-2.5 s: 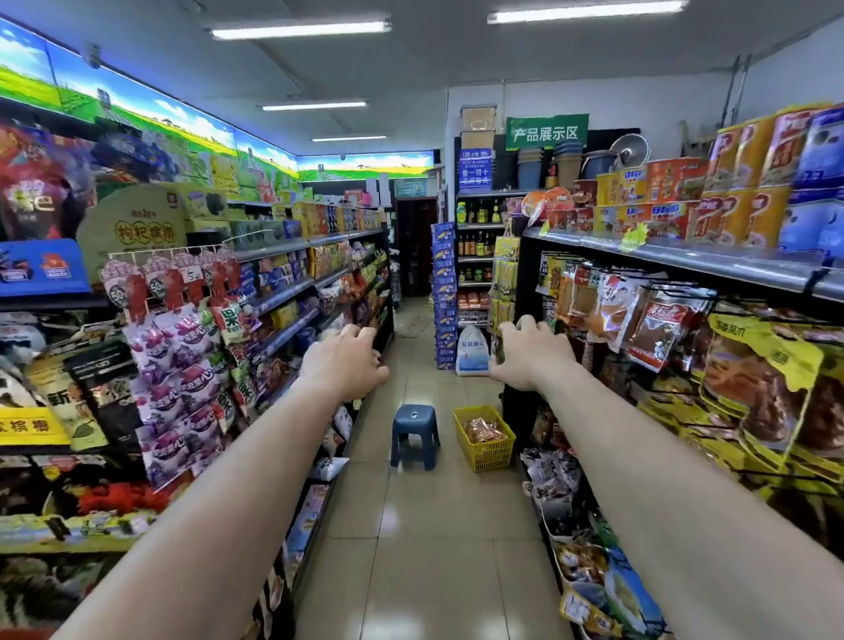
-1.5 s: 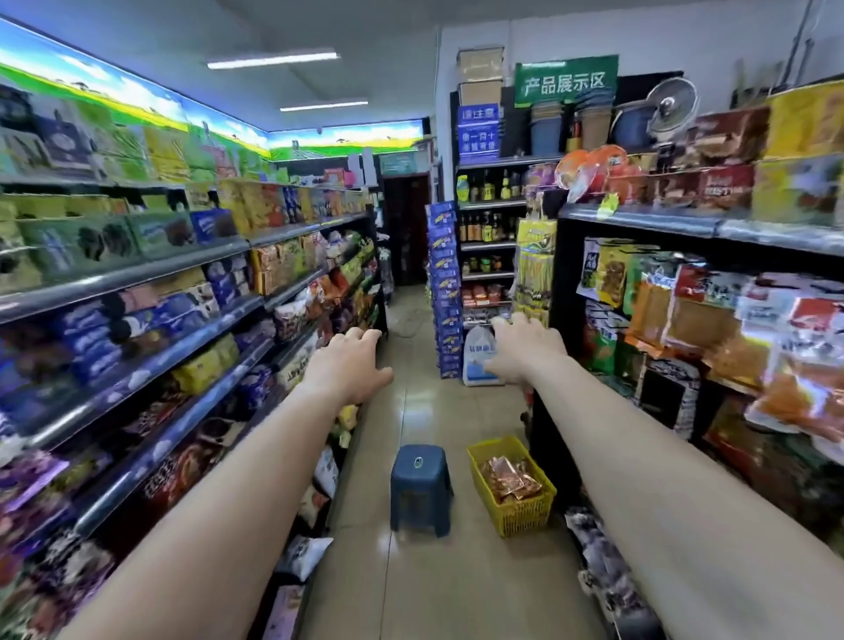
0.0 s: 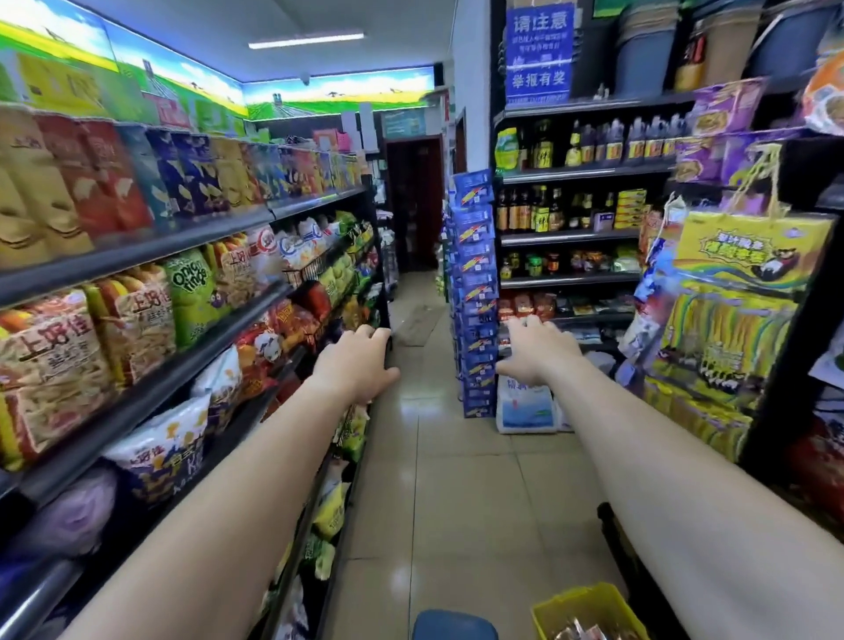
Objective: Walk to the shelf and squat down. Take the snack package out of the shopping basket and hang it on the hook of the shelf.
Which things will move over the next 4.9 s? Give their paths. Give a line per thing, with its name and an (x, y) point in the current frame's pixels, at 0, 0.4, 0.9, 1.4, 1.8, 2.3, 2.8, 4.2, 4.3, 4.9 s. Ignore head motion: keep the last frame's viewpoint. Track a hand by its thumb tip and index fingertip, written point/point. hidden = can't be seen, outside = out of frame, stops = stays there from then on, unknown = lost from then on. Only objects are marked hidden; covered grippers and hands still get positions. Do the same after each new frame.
left hand: (397, 366)/(386, 328) (387, 316)/(383, 290) (418, 286)/(416, 269) (479, 255)/(473, 242) (514, 250)/(517, 239) (579, 242)/(593, 227) (655, 275)/(681, 257) (687, 578)/(711, 565) (664, 582)/(686, 571) (611, 637)/(627, 626)
right hand: (494, 366)/(510, 334) (450, 316)/(464, 296) (468, 282)/(479, 267) (515, 254)/(523, 243) (543, 255)/(555, 244) (595, 243)/(619, 226) (687, 296)/(735, 278) (716, 600)/(763, 610) (695, 613)/(738, 623) outside

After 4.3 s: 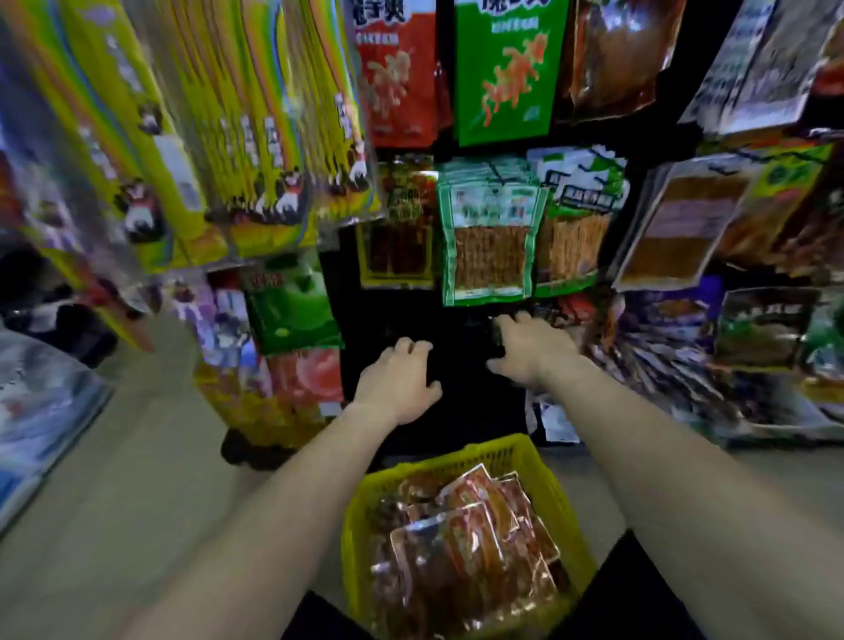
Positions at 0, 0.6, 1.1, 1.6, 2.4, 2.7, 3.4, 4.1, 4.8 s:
orange snack packet: (446, 554) (446, 554) (454, 559) (436, 502) (431, 460) (446, 444) (454, 448) (455, 460) (456, 445)
orange snack packet: (472, 501) (472, 501) (468, 499) (495, 466) (484, 463) (489, 447) (462, 452) (456, 462) (458, 447)
left hand: (440, 382)/(427, 344) (430, 519)/(413, 486) (462, 537)/(456, 518) (431, 480)/(432, 471) (422, 427)/(434, 433) (439, 423)/(452, 426) (435, 420)/(434, 421) (442, 426)/(436, 420) (419, 443)/(413, 431)
right hand: (488, 362)/(498, 321) (479, 521)/(488, 484) (493, 502)/(492, 498) (503, 446)/(496, 445) (492, 428)/(493, 424) (492, 407)/(499, 402) (480, 420)/(486, 417) (480, 425)/(482, 422) (468, 418)/(473, 423)

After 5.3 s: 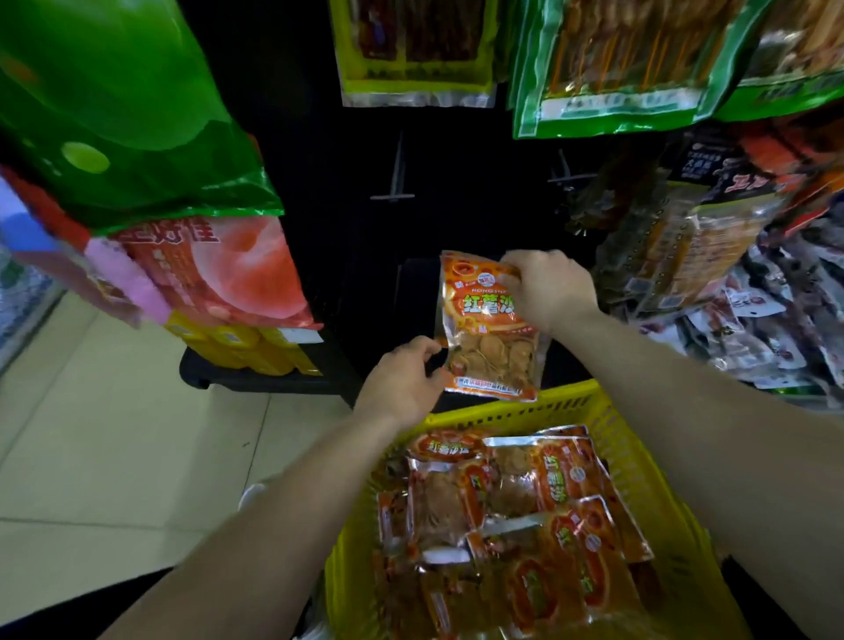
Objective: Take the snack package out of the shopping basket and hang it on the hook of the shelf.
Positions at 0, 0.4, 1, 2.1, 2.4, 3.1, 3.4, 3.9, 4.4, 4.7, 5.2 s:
orange snack packet: (488, 323) (432, 251) (425, 242) hidden hidden hidden hidden hidden hidden hidden hidden
orange snack packet: (491, 326) (435, 254) (429, 244) stops
orange snack packet: hidden hidden hidden (451, 499) (451, 499) (454, 532) (454, 529) (462, 519) (449, 506) (425, 484) (437, 462)
orange snack packet: hidden hidden hidden (532, 479) (532, 479) (521, 460) (532, 457) (548, 465) (559, 463) (581, 489) (575, 517)
left hand: (445, 365)/(438, 342) (438, 313)/(429, 285) (453, 293)/(447, 260) (451, 522)/(434, 468) (454, 509)/(431, 458) (447, 514)/(439, 489) (434, 549)/(429, 530) (479, 506)/(459, 458) (448, 458)/(445, 466) (416, 428)/(410, 445) (419, 402)/(415, 435)
right hand: (499, 271)/(499, 265) (447, 234)/(440, 221) (486, 261)/(501, 228) (571, 515)/(585, 465) (556, 483)/(575, 448) (565, 424)/(560, 423) (562, 416)/(549, 406) (557, 444)/(558, 431) (555, 424)/(556, 420) (562, 421)/(568, 424) (554, 457)/(572, 456)

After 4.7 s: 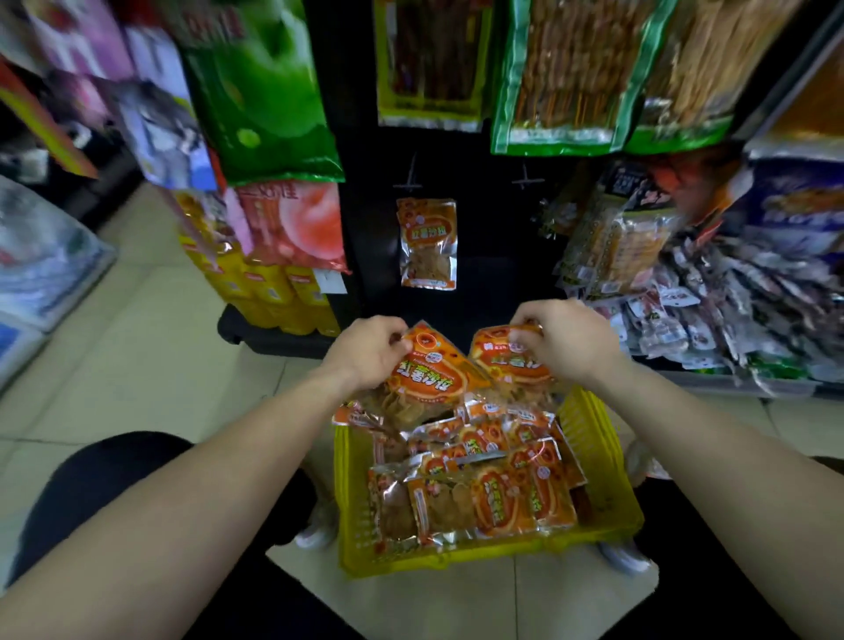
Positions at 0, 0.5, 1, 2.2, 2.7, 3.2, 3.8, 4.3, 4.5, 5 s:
orange snack packet: (415, 383) (425, 355) (484, 349) (472, 338) (468, 345) (478, 277) (430, 266) (437, 249) (438, 245) (426, 246)
orange snack packet: (514, 369) (506, 378) (497, 350) (478, 341) (472, 348) (480, 281) (428, 269) (430, 257) stops
left hand: (412, 340)/(407, 349) (416, 311)/(412, 329) (471, 305)/(476, 309) (453, 285)/(450, 291) (461, 299)/(458, 303) (430, 321)/(429, 299) (440, 307)/(432, 279) (445, 286)/(426, 261) (447, 282)/(427, 258) (438, 313)/(431, 288)
right hand: (507, 331)/(511, 335) (499, 347)/(509, 347) (491, 303)/(516, 289) (515, 296)/(515, 290) (487, 319)/(496, 316) (497, 251)/(499, 247) (434, 250)/(433, 237) (469, 271)/(483, 237) (472, 296)/(480, 268) (491, 313)/(496, 291)

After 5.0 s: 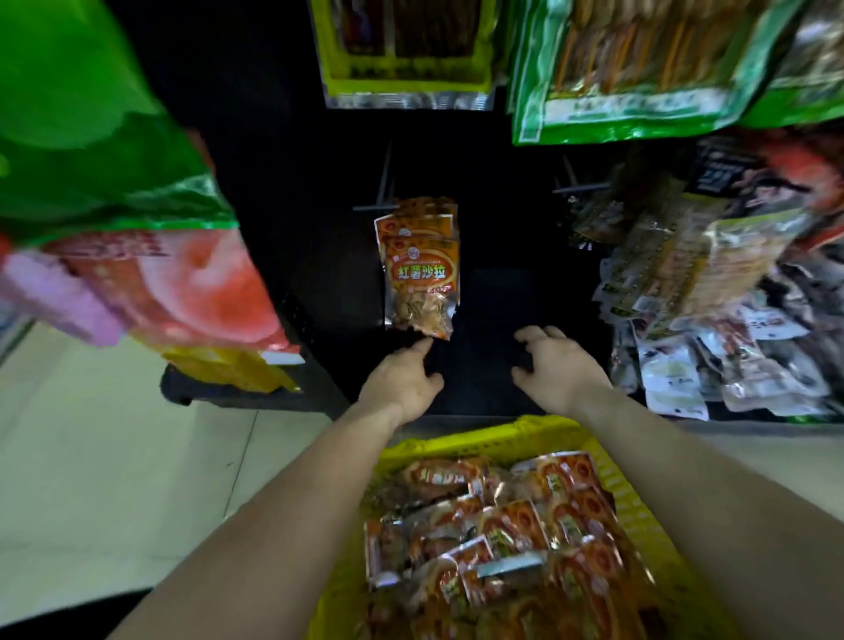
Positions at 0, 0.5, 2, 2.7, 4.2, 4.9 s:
orange snack packet: hidden (440, 593) (462, 588) (447, 575) (513, 537) (511, 521)
orange snack packet: hidden outside (559, 608) (635, 633) (522, 533) (511, 515)
left hand: (438, 370)/(427, 332) (447, 547)/(434, 508) (456, 516)/(453, 512) (437, 478)/(448, 476) (461, 412)/(465, 398) (441, 403)/(455, 392)
right hand: (515, 370)/(518, 334) (566, 536)/(565, 494) (572, 544)/(561, 519) (587, 530)/(590, 537) (547, 448)/(572, 413) (562, 405)/(566, 405)

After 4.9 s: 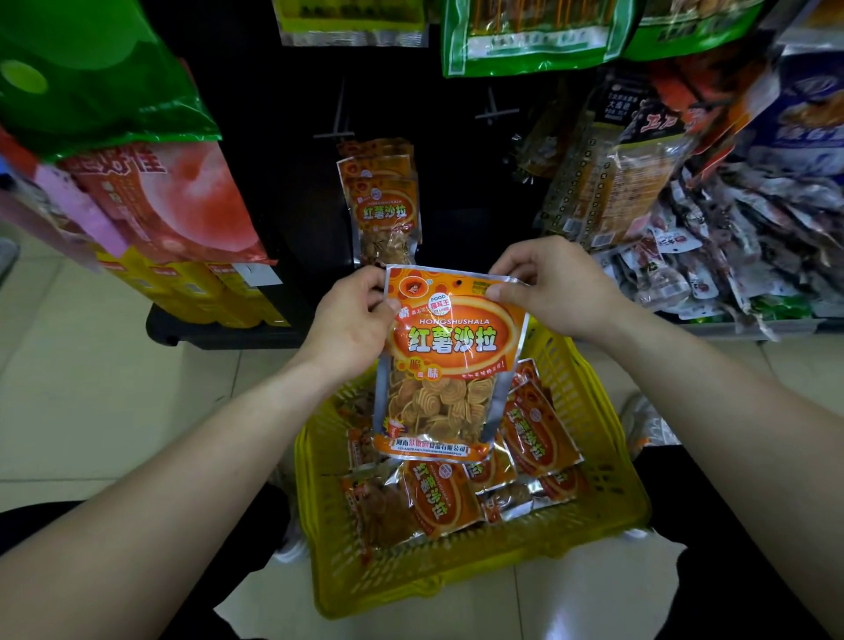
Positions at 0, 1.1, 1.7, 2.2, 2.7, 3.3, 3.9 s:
orange snack packet: (446, 363) (413, 336) (391, 248) (383, 218) (400, 209) (406, 218) (406, 218)
orange snack packet: (448, 366) (412, 340) (391, 248) (379, 218) (382, 236) (385, 247) (385, 247)
orange snack packet: (485, 468) (485, 468) (485, 468) (485, 468) (485, 468) (485, 468) (467, 452)
left hand: (396, 295)/(406, 286) (369, 312)/(367, 300) (397, 301)/(394, 284) (400, 270)/(386, 233) (408, 278)/(395, 247) (413, 367)/(410, 354) (431, 466)/(428, 445)
right hand: (487, 288)/(490, 287) (428, 289)/(433, 289) (401, 222)/(394, 206) (393, 196)/(389, 176) (448, 261)/(448, 232) (507, 349)/(505, 324) (485, 456)/(497, 433)

